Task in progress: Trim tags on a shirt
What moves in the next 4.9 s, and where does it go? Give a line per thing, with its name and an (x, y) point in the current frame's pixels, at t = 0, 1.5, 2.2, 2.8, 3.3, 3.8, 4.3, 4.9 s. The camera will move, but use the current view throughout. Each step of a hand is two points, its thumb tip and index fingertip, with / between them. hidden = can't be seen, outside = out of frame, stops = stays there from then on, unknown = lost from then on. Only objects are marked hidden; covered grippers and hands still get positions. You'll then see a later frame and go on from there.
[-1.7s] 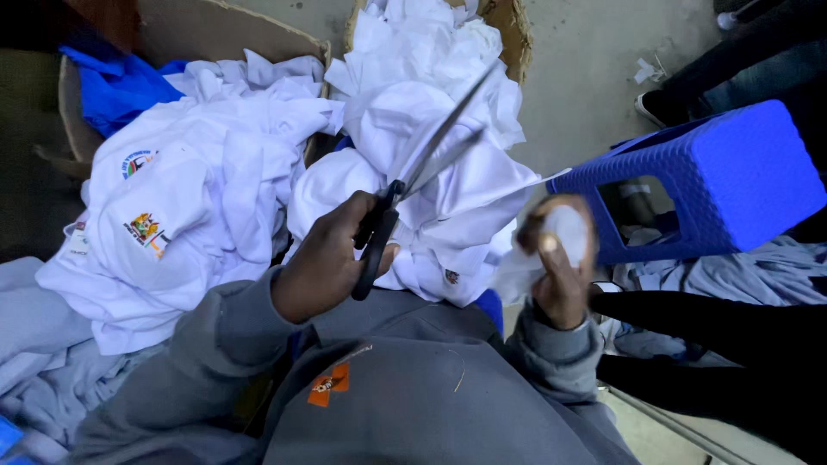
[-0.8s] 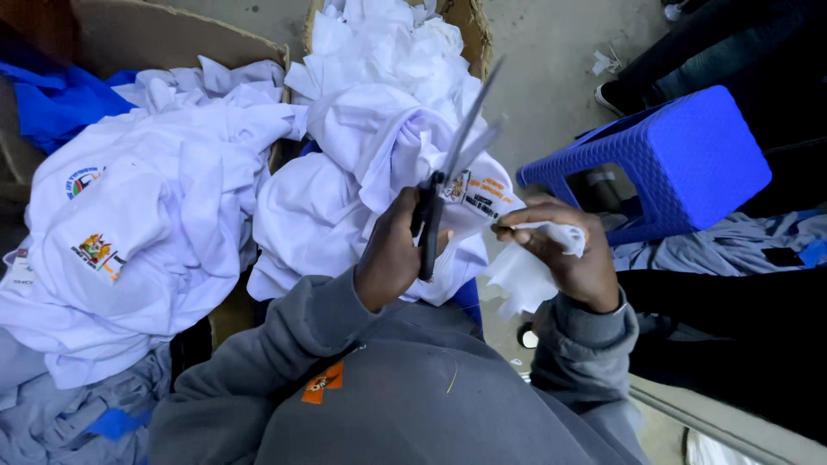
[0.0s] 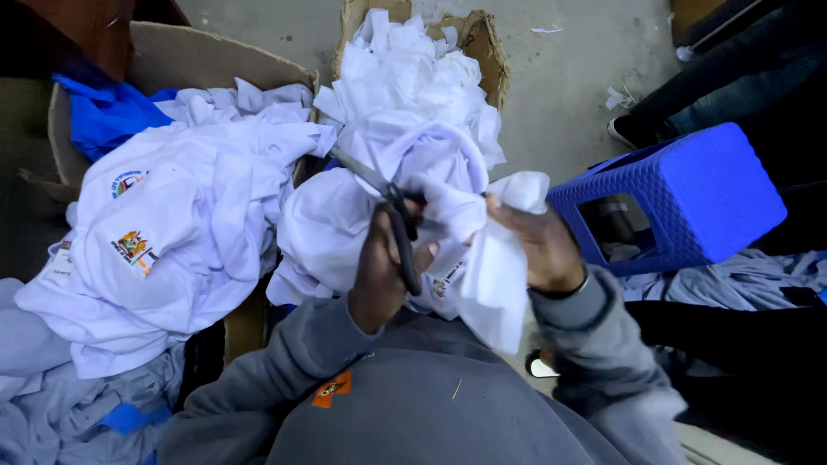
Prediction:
black-handled scissors: (392, 194) (334, 273) (379, 157) (177, 174) (13, 94) (304, 128) (449, 202) (331, 155)
white embroidered shirt: (388, 220) (387, 219) (404, 219) (383, 236) stops
white embroidered shirt: (162, 239) (162, 239) (162, 239) (141, 214) (175, 128) (377, 180) (363, 208) (409, 191)
bunch of white backing scraps: (504, 258) (382, 261) (392, 290) (455, 70) hidden hidden hidden hidden
left hand: (436, 244)/(415, 209) (338, 331)/(315, 323) (388, 207)/(387, 198) (217, 207)/(153, 195) (168, 137)/(133, 127) (359, 180)/(339, 171) (443, 257)/(436, 220) (376, 217)/(359, 203)
right hand: (482, 210)/(473, 221) (378, 217)/(374, 207) (360, 285)/(359, 280) (469, 29)/(460, 34) (379, 185)/(353, 117) (399, 246)/(379, 223) (476, 207)/(415, 209) (360, 257)/(340, 230)

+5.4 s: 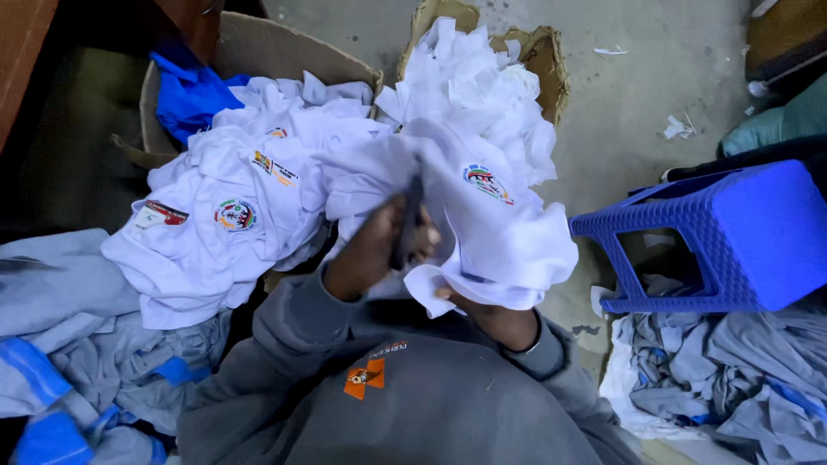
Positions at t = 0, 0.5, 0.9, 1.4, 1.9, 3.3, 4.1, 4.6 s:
black-handled scissors: (416, 187) (347, 121) (388, 107) (347, 95) (468, 171) (389, 122) (451, 249) (403, 284)
white embroidered shirt: (472, 220) (473, 208) (469, 212) (472, 212) (440, 169) (473, 206) (464, 197) (440, 193)
bunch of white backing scraps: hidden hidden hidden hidden hidden (472, 154) (545, 178) (511, 155)
left hand: (416, 202)/(428, 220) (426, 194)/(405, 174) (469, 209)/(464, 175) (411, 179)/(397, 156) (469, 199)/(477, 191) (433, 175)/(406, 158) (461, 281)/(454, 282) (389, 335)/(372, 340)
right hand: (443, 290)/(458, 272) (429, 308)/(434, 290) (485, 248)/(474, 202) (497, 228)/(497, 220) (536, 135)/(520, 152) (511, 141)/(540, 166) (560, 183)/(534, 192) (523, 169)/(504, 178)

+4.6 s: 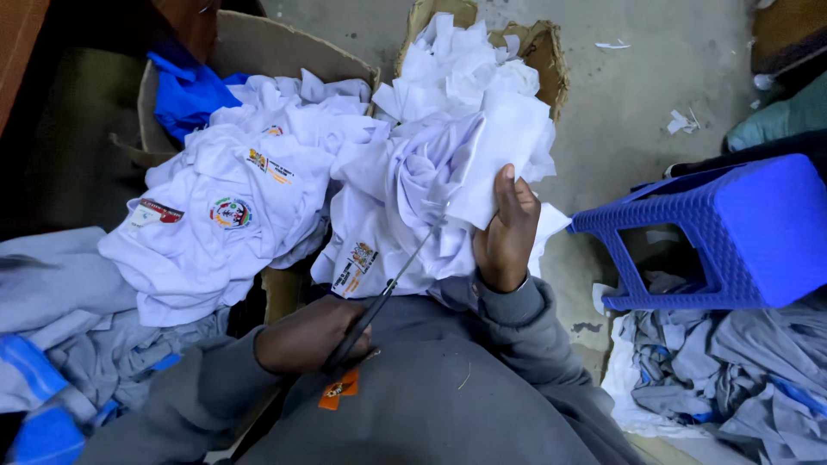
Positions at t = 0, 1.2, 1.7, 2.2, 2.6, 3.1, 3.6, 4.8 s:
black-handled scissors: (390, 285) (385, 262) (377, 233) (361, 245) (367, 250) (320, 146) (512, 213) (420, 263)
white embroidered shirt: (426, 194) (412, 203) (406, 202) (413, 204) (406, 200) (428, 200) (421, 204) (422, 210)
bunch of white backing scraps: (498, 155) (446, 190) (413, 207) (470, 203) (483, 191) (503, 207) (508, 203) (523, 180)
left hand: (375, 337)/(359, 342) (384, 319)/(367, 329) (389, 283)/(376, 296) (314, 256)/(285, 278) (306, 271)/(300, 271) (355, 200)/(337, 190) (457, 197)/(456, 179) (407, 307)/(397, 299)
right hand: (510, 169)/(490, 179) (450, 226)/(431, 235) (409, 252)/(400, 268) (491, 189)/(459, 193) (462, 211)/(455, 194) (462, 205)/(461, 217) (466, 184)/(456, 181) (519, 172)/(508, 179)

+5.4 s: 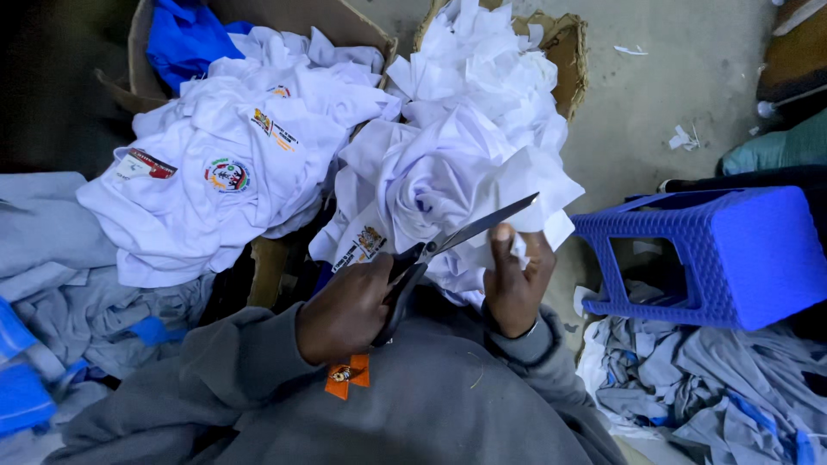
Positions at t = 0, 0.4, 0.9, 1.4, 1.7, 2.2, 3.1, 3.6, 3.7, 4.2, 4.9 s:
black-handled scissors: (428, 249) (408, 248) (398, 270) (404, 258) (406, 258) (415, 257) (397, 204) (441, 271) (429, 263) (436, 233) (431, 161)
white embroidered shirt: (433, 194) (434, 200) (442, 195) (437, 188) (437, 183) (437, 183) (441, 211) (448, 197) (441, 196) (427, 200) (457, 203)
bunch of white backing scraps: (530, 200) (525, 221) (560, 195) (529, 223) (520, 235) (503, 251) (518, 245) (549, 187) (538, 188) (510, 219) (553, 96)
left hand: (391, 299)/(392, 289) (343, 276)/(342, 260) (376, 321)/(359, 308) (365, 295)/(362, 295) (364, 300)/(367, 294) (367, 300)/(366, 295) (389, 262)/(393, 251) (421, 329)/(417, 319) (410, 324)/(404, 316) (430, 291)/(421, 292) (439, 203)/(425, 198)
right hand: (508, 223)/(497, 221) (506, 250)/(563, 201) (560, 206)/(546, 197) (487, 243)/(480, 245) (480, 250)/(477, 244) (442, 279)/(483, 196) (491, 191)/(491, 190) (551, 127)/(552, 136) (538, 133)/(545, 133) (486, 166)/(490, 167) (554, 62)/(542, 78)

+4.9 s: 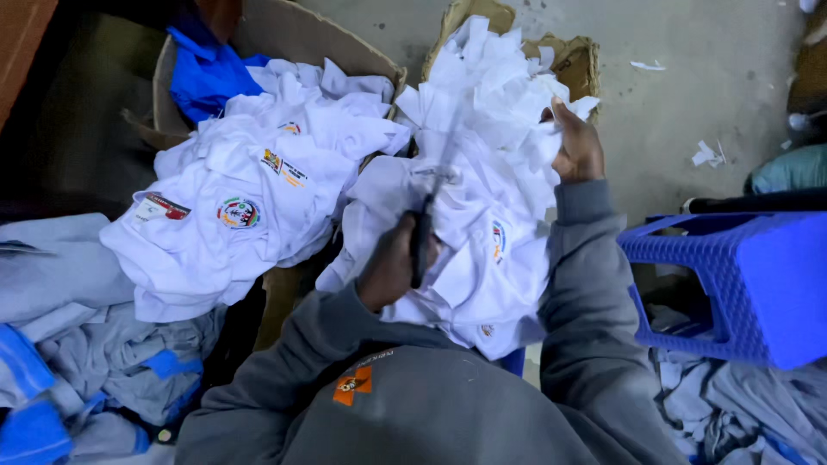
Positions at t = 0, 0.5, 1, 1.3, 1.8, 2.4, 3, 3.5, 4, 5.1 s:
black-handled scissors: (430, 200) (268, 154) (126, 53) (504, 256) (433, 136) (527, 281) (467, 171) (472, 178) (416, 170) (452, 328)
white embroidered shirt: (459, 239) (431, 302) stops
white embroidered shirt: (224, 220) (203, 216) (181, 172) (368, 195) (426, 279) (440, 208) (479, 224) (440, 256) (441, 238) (456, 248)
white backing sheet strip: hidden hidden hidden hidden hidden hidden hidden (527, 233) (505, 216) (586, 195)
left hand: (438, 243)/(425, 236) (289, 186)/(261, 182) (249, 124)/(217, 123) (473, 309)/(479, 271) (446, 200)/(425, 173) (497, 316)/(499, 291) (500, 243)/(465, 221) (494, 258)/(482, 234) (461, 237)/(441, 219) (425, 370)/(414, 367)
right hand: (556, 96)/(544, 111) (450, 220)/(429, 165) (475, 170)/(440, 196) (527, 179)/(472, 165) (467, 355)/(459, 282) (421, 263)/(413, 242) (460, 257)/(455, 222) (589, 360)/(644, 284) (547, 300)/(542, 297) (590, 202)/(564, 211)

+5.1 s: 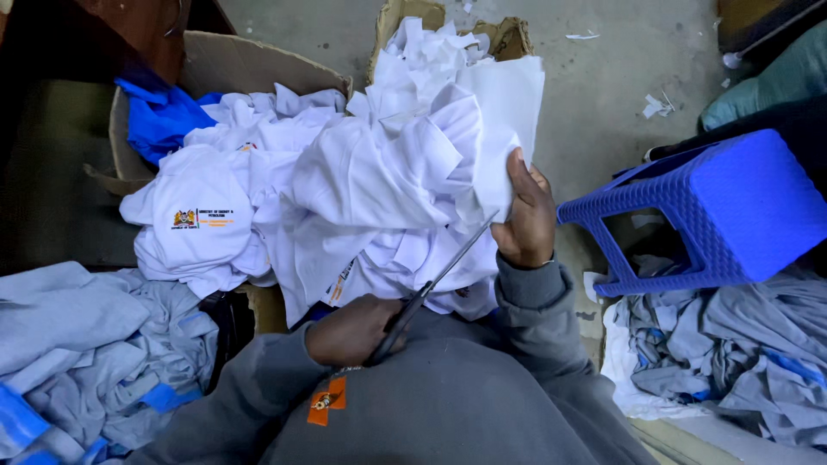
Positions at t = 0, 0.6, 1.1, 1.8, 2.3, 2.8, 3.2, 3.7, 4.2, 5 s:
black-handled scissors: (426, 289) (424, 270) (433, 255) (427, 265) (428, 262) (429, 257) (431, 248) (409, 213) (472, 42) (292, 128)
white embroidered shirt: (388, 187) (369, 188) (368, 185) (376, 181) (369, 186) (366, 190) (353, 197) (341, 196) (416, 188) (416, 200)
white backing sheet strip: (507, 129) (491, 127) (495, 140) (493, 145) (483, 151) (484, 155) (484, 179) (485, 226) (494, 119) (501, 167)
left hand: (409, 333)/(398, 333) (427, 319)/(414, 320) (432, 303)/(418, 307) (426, 316)/(409, 311) (427, 312)/(414, 309) (429, 305)/(415, 301) (436, 294)/(417, 288) (410, 274)/(393, 271) (457, 126)/(442, 88) (403, 143)/(376, 145)
right hand: (511, 134)/(491, 148) (505, 137)/(485, 147) (499, 161)/(481, 169) (514, 167)/(492, 151) (512, 172)/(486, 155) (506, 183)/(479, 163) (498, 206)/(470, 185) (448, 226)/(431, 216) (507, 118)/(501, 117) (494, 154)/(492, 165)

